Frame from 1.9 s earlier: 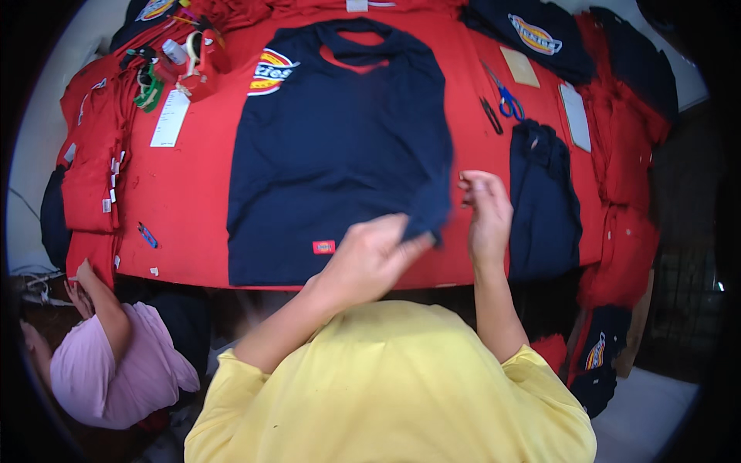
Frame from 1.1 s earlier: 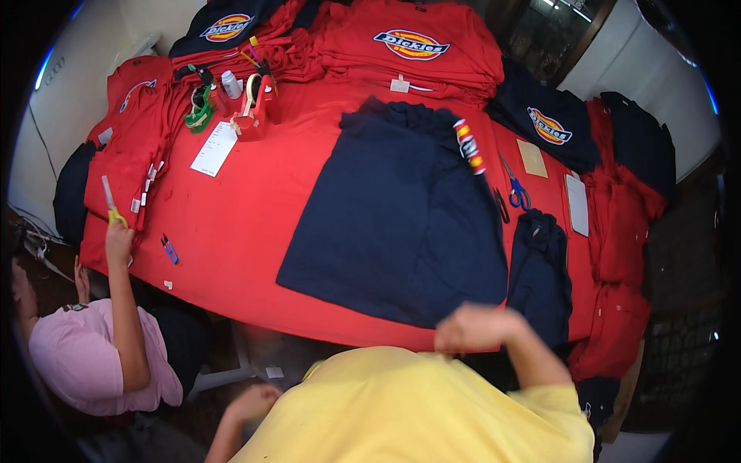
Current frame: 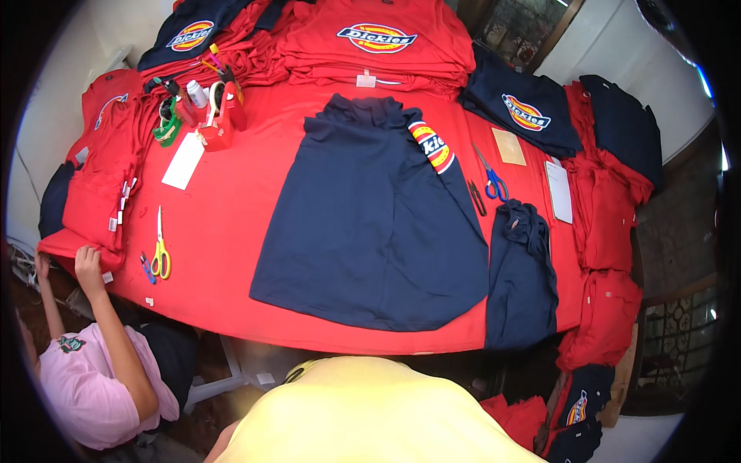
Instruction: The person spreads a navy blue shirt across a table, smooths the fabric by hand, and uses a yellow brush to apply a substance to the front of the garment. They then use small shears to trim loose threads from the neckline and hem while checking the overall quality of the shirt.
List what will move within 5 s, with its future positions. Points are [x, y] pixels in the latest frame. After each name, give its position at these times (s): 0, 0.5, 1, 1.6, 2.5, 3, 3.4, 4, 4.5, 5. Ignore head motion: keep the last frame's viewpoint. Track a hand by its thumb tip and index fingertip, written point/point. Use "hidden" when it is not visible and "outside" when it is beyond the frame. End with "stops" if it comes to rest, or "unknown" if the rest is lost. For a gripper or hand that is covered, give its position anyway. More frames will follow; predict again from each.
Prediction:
navy Dickies tank top: [373, 220] [373, 220] [373, 220] [373, 220] [373, 220] [373, 220] [373, 220] [368, 224] [365, 242] [366, 234]
left hand: [126, 302]/[125, 303] [127, 309]/[126, 307] [254, 412]/[256, 403] [282, 429]/[287, 417] [312, 378]/[305, 373] [328, 374]/[331, 373] [327, 374]/[331, 373] [344, 267]/[345, 244] [331, 317]/[329, 287] [355, 188]/[353, 164]
right hand: [430, 384]/[432, 386] [433, 393]/[434, 397] [434, 401]/[435, 405] [438, 417]/[435, 422] [402, 376]/[409, 377] [395, 376]/[394, 378] [390, 379]/[391, 379] [421, 265]/[423, 247] [403, 308]/[408, 285] [410, 189]/[409, 173]

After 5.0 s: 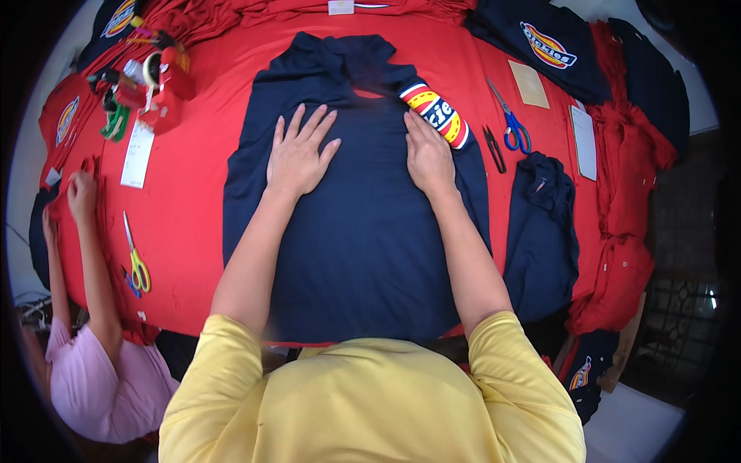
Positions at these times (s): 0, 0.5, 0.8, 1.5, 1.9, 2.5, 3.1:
navy Dickies tank top: [359, 191] [356, 184] [336, 184] [296, 164] [327, 153] [336, 186] [329, 155]
left hand: [337, 143]/[331, 113] [321, 151]/[324, 132] [422, 322]/[418, 277] [157, 328]/[161, 290] [256, 262]/[235, 236] [291, 315]/[274, 285] [277, 239]/[265, 210]
right hand: [409, 137]/[407, 116] [439, 158]/[448, 136] [433, 287]/[436, 282] [334, 35]/[340, 33] [382, 178]/[385, 151] [402, 252]/[412, 224] [360, 252]/[363, 232]

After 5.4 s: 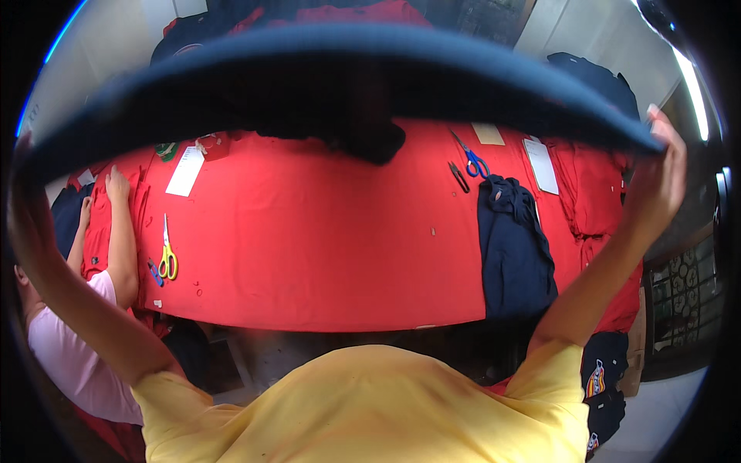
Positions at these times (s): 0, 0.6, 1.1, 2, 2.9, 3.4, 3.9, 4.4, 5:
navy Dickies tank top: [353, 81] [355, 237] [352, 293] [347, 255] [346, 237] [345, 233] [347, 238] [349, 245] [426, 237]
right hand: [659, 133]/[656, 113] [466, 232]/[466, 236] [538, 221]/[535, 213] [468, 300]/[469, 297] [391, 156]/[403, 155] [348, 194]/[341, 178] [345, 194]/[341, 180] [453, 294]/[464, 294] [568, 188]/[560, 186]

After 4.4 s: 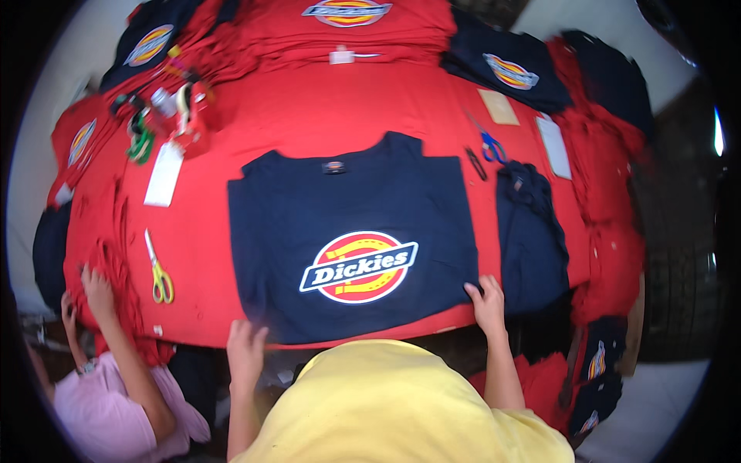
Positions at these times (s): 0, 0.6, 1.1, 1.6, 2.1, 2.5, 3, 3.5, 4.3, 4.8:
navy Dickies tank top: [353, 241] [446, 240] [520, 36] [503, 60] stops
navy Dickies tank top: [531, 234] [531, 234] [531, 234] [556, 222] [467, 266] [340, 287] [311, 309] [377, 352] [391, 347] [380, 257]
left hand: [262, 331]/[254, 330] [255, 98]/[260, 87] [462, 18]/[444, 11] [449, 217]/[443, 207] [347, 244]/[352, 219] [238, 250]/[236, 238] [180, 321]/[166, 298] [303, 401]/[300, 365] [242, 358]/[235, 358] [350, 211]/[333, 184]
right hand: [468, 287]/[479, 286] [593, 184]/[585, 181] [601, 80]/[595, 81] [564, 200]/[566, 191] [487, 245]/[482, 232] [404, 238]/[400, 231] [350, 235]/[347, 215] [446, 285]/[435, 279] [516, 300]/[514, 297] [417, 179]/[419, 166]

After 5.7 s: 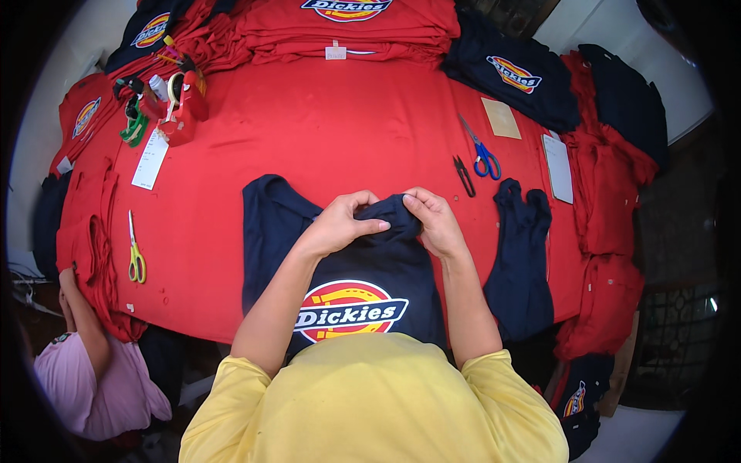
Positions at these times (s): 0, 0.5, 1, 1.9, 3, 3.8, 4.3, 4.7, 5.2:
navy Dickies tank top: [344, 272] [343, 275] [346, 271] [346, 273] [337, 277] [340, 269] [339, 273] [330, 263] [338, 262]
black thread snips: [464, 176] [464, 176] [464, 176] [421, 201] [457, 166] [469, 174] stops
left hand: [387, 226]/[384, 216] [373, 216]/[377, 214] [377, 219]/[372, 210] [362, 190]/[362, 196] [229, 297]/[226, 300] [242, 192]/[238, 201] [232, 230]/[259, 216] [206, 189]/[242, 168] [238, 185]/[266, 177]
right hand: [405, 198]/[397, 202] [383, 204]/[382, 201] [388, 195]/[386, 198] [412, 208]/[410, 196] [449, 174]/[459, 162] [415, 207]/[425, 187] [448, 216]/[411, 217] [455, 206]/[450, 193] [425, 203]/[430, 214]

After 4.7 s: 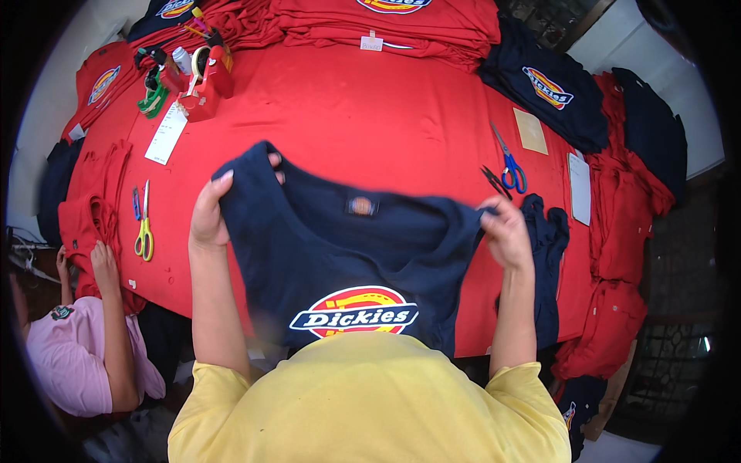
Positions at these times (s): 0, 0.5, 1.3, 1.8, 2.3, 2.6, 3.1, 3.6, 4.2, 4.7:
navy Dickies tank top: [353, 264] [355, 260] [356, 246] [357, 252] [355, 277] [356, 289] [349, 295] [354, 289] [351, 262] [341, 284]
left hand: [225, 172]/[265, 153] [258, 169]/[288, 164] [252, 136]/[284, 143] [264, 144]/[279, 155] [352, 251]/[367, 253] [391, 353]/[385, 278] [234, 236]/[272, 221] [197, 201]/[223, 193] [258, 267]/[255, 278] [296, 326]/[289, 324]
right hand: [482, 217]/[478, 203] [448, 208]/[451, 219] [484, 156]/[459, 152] [453, 160]/[445, 163] [377, 276]/[370, 249] [360, 319]/[357, 281] [462, 239]/[432, 250] [544, 225]/[523, 209] [468, 173]/[459, 178] [288, 180]/[286, 176]

